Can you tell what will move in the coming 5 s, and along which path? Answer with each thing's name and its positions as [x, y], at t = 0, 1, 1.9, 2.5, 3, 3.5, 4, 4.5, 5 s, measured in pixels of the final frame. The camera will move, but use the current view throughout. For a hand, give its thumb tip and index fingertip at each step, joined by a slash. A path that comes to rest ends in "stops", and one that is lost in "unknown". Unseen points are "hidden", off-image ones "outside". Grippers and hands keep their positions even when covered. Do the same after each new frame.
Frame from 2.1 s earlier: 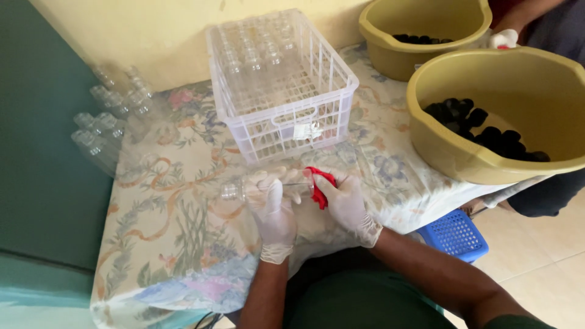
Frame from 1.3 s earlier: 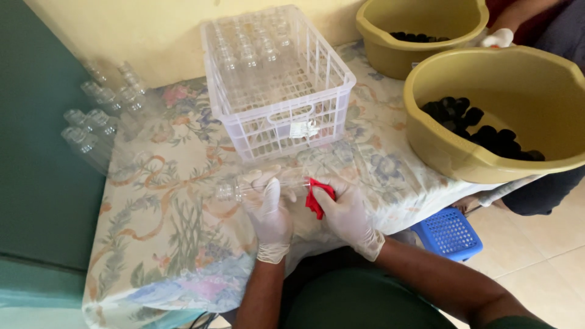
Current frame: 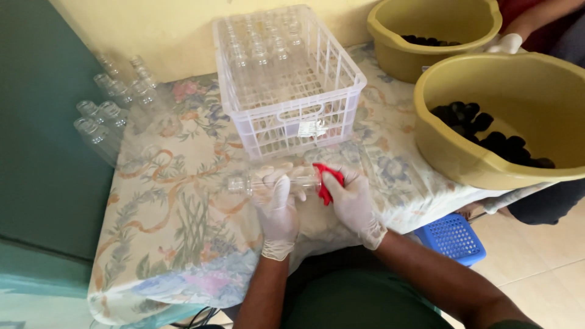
red cloth: [327, 182] [330, 194] [327, 191] [329, 197] [330, 192] [330, 191] [327, 198] [331, 195] [331, 187]
right hand: [324, 173]/[316, 178] [326, 187]/[318, 184] [321, 185]/[315, 178] [324, 191]/[314, 183] [323, 189]/[318, 182] [323, 185]/[319, 177] [318, 191]/[317, 184] [327, 188]/[318, 187] [329, 180]/[320, 174]

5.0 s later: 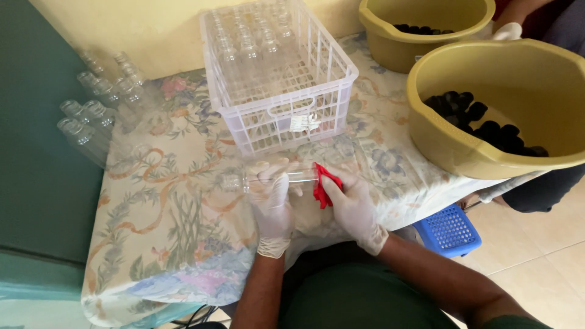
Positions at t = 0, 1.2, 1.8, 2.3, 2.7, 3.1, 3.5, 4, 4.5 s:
clear plastic bottle: [271, 178] [271, 181] [275, 182] [270, 179] [271, 181] [271, 178] [276, 178] [277, 175] [283, 182]
red cloth: [324, 185] [326, 195] [329, 178] [319, 190] [325, 193] [322, 175] [318, 173] [320, 179] [311, 197]
left hand: [285, 177]/[267, 168] [285, 176]/[273, 164] [299, 181]/[283, 170] [286, 177]/[274, 165] [292, 177]/[277, 168] [291, 178]/[277, 169] [298, 170]/[281, 161] [294, 167]/[279, 164] [273, 157]/[280, 147]
right hand: [322, 178]/[313, 172] [322, 187]/[311, 185] [328, 171]/[317, 175] [319, 182]/[310, 187] [321, 189]/[310, 180] [323, 173]/[311, 167] [319, 170]/[310, 177] [318, 180]/[314, 187] [308, 198]/[300, 191]

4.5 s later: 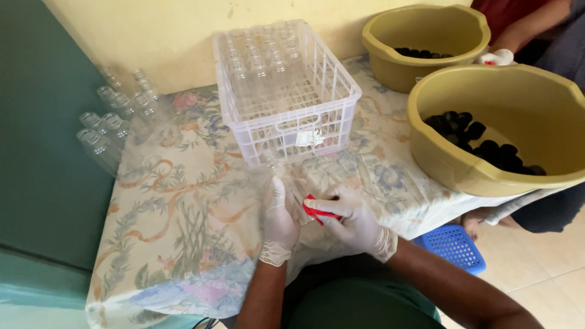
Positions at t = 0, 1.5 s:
clear plastic bottle: [292, 195] [309, 191]
left hand: [283, 170]/[289, 161] [305, 178]/[308, 165]

